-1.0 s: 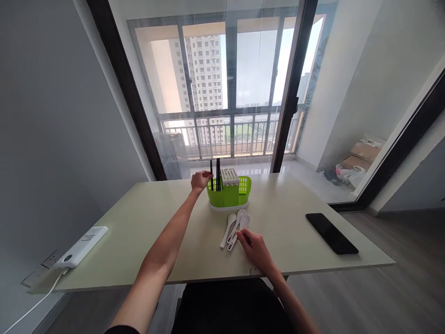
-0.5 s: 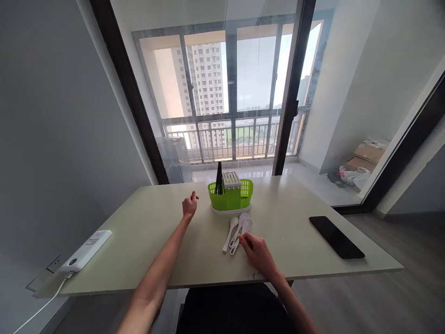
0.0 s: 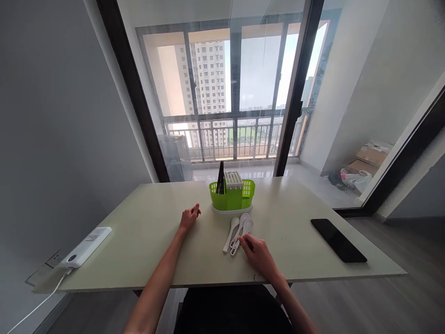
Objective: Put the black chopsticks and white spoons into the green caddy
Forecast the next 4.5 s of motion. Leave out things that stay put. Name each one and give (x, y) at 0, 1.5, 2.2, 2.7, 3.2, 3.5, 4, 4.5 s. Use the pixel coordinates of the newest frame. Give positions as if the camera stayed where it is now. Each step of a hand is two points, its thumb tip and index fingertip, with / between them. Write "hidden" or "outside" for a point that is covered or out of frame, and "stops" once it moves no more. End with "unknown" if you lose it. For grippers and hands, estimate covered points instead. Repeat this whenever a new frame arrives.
white plastic spoon: (232, 233) (232, 233) (227, 223) (235, 215) (242, 221) (238, 219) (217, 195) (217, 189)
left hand: (199, 204)/(200, 215) (225, 218)/(224, 219) (232, 224)/(228, 217) (238, 211)/(237, 210) (241, 214)/(247, 216) (240, 212)/(243, 210) (214, 189)/(215, 188) (217, 186)/(220, 183)
right hand: (240, 239)/(243, 250) (240, 239)/(243, 250) (240, 239)/(244, 251) (241, 239)/(242, 248) (248, 235)/(242, 242) (244, 237)/(243, 240) (246, 235)/(244, 232) (243, 239)/(240, 238)

